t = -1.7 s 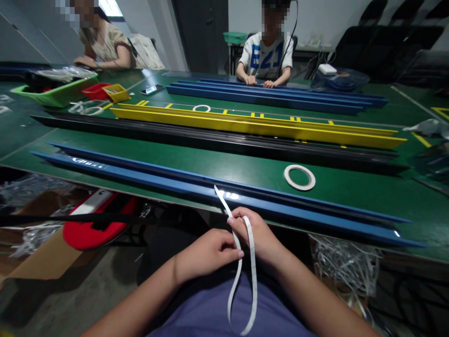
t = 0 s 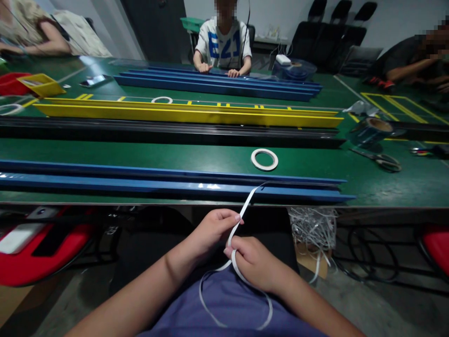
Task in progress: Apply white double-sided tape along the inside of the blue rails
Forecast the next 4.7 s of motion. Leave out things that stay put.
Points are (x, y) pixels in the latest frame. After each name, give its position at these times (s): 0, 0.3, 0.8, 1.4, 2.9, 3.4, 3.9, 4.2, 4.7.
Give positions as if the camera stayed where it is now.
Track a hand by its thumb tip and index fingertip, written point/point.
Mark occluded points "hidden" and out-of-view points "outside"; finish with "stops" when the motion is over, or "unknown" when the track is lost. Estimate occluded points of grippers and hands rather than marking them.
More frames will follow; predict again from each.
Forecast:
white tape backing strip: (224, 328) (233, 329) (238, 303) (249, 310) hidden hidden hidden hidden hidden
left hand: (244, 216)/(242, 225) (249, 221)/(244, 229) (268, 249)/(259, 255) (270, 241)/(271, 246) (242, 186)/(240, 173) (239, 184)/(239, 173) (236, 184)/(237, 173) (239, 185)/(239, 173) (240, 228)/(250, 212)
right hand: (226, 252)/(235, 261) (243, 241)/(242, 239) (271, 218)/(267, 228) (273, 241)/(272, 251) unknown

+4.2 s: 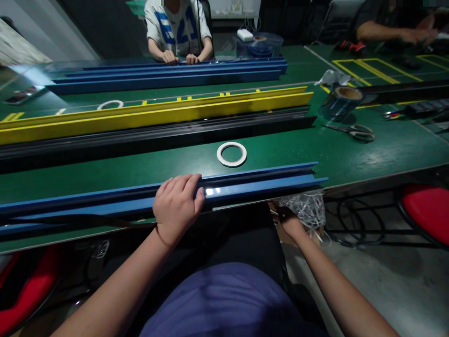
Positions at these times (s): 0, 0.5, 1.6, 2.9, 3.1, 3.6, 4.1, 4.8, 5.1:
long blue rail: (151, 201) (151, 201) (163, 196) (188, 182) (208, 178) (245, 166) (263, 167) (284, 163) (247, 167)
white double-sided tape roll: (232, 154) (232, 154) (232, 154) (242, 145) (243, 144) (222, 138) (238, 144) (242, 140) (175, 141)
left hand: (201, 190)/(201, 177) (206, 239)/(215, 219) (82, 220)/(75, 188) (203, 185)/(194, 167) (220, 183)/(210, 165) (251, 174)/(236, 157) (183, 185)/(184, 160) (154, 180)/(161, 166) (133, 130)/(149, 125)
right hand: (277, 210)/(276, 211) (266, 188)/(263, 175) (228, 193)/(228, 172) (249, 152)/(255, 148) (251, 151)/(256, 147) (235, 138)/(236, 141) (246, 149)/(244, 149) (255, 143)/(253, 142) (185, 140)/(187, 137)

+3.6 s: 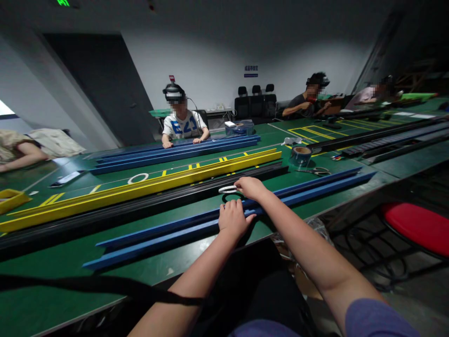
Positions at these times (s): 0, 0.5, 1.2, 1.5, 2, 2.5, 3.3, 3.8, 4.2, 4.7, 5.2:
long blue rail: (249, 209) (263, 208) (279, 201) (260, 210) stops
white double-sided tape roll: (229, 190) (240, 192) (243, 189) (198, 197) (172, 207) (176, 208) (179, 209) (175, 207) (163, 198) (169, 193) (180, 199)
left hand: (255, 214)/(241, 203) (203, 233)/(201, 212) (182, 232)/(184, 220) (174, 194)/(179, 189) (168, 197)/(176, 195) (171, 204)/(170, 211) (175, 208)/(167, 218) (168, 204)/(156, 215) (152, 192)/(150, 208) (152, 193)/(165, 202) (158, 195)/(168, 198)
right hand: (238, 189)/(238, 191) (247, 195)/(245, 195) (253, 190)/(251, 189) (205, 195)/(206, 193) (181, 209)/(185, 210) (176, 212)/(179, 210) (173, 212)/(175, 212) (182, 196)/(180, 202) (176, 198)/(175, 200) (182, 192)/(181, 192) (176, 199)/(177, 199)

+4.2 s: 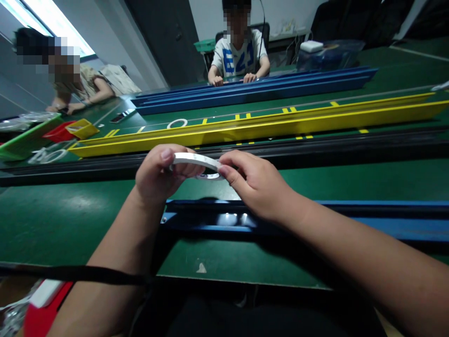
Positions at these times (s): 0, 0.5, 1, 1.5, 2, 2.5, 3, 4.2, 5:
white double-sided tape roll: (197, 165) (208, 158) (226, 172) (216, 179) (212, 174) (204, 157) (186, 145) (228, 171) (234, 171)
left hand: (174, 150)/(174, 179) (176, 151)/(200, 172) (188, 156)/(207, 163) (204, 156)/(203, 163) (199, 151)/(199, 160) (179, 131)/(186, 138) (153, 119)/(166, 127) (201, 147)/(201, 153) (211, 165)/(205, 164)
right hand: (219, 168)/(218, 170) (232, 160)/(230, 158) (220, 171)/(222, 170) (223, 172)/(216, 159) (230, 168)/(224, 164) (225, 170)/(238, 163) (219, 171)/(237, 168) (227, 174)/(235, 174) (230, 172)/(239, 174)

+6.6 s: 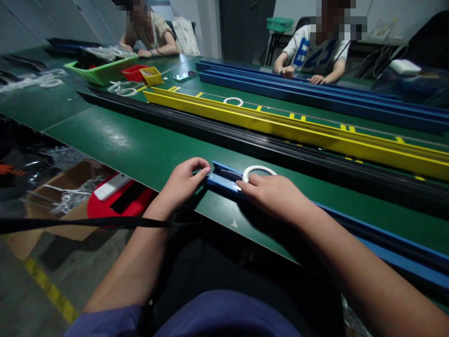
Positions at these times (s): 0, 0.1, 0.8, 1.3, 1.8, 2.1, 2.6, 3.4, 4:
white double-sided tape roll: (260, 176) (258, 175) (253, 177) (249, 189) (232, 186) (227, 182) (232, 182) (234, 185) (218, 169)
left hand: (211, 168)/(210, 170) (209, 169)/(208, 170) (216, 185)/(212, 182) (210, 198)/(205, 194) (208, 178)/(214, 171) (209, 182)/(215, 177) stops
right hand: (250, 192)/(244, 186) (249, 191)/(241, 184) (252, 190)/(244, 182) (251, 206)/(239, 195) (230, 203)/(218, 195) (224, 200)/(213, 193) (234, 198)/(222, 193) (233, 197)/(224, 194) (211, 170)/(210, 165)

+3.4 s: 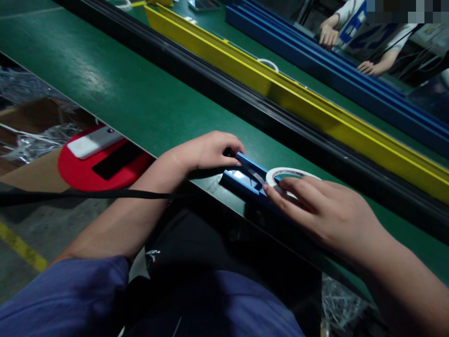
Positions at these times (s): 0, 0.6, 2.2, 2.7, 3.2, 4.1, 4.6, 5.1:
white double-sided tape roll: (293, 183) (300, 161) (372, 215) hidden hidden hidden hidden hidden
left hand: (238, 163)/(242, 157) (246, 169)/(255, 162) (243, 154)/(243, 144) (238, 156)/(225, 150) (238, 167)/(229, 157) (238, 166)/(236, 145) (237, 164)/(233, 148) (237, 166)/(235, 154)
right hand: (289, 197)/(271, 190) (285, 159)/(280, 151) (412, 234)/(358, 201) (338, 213)/(300, 203) unknown

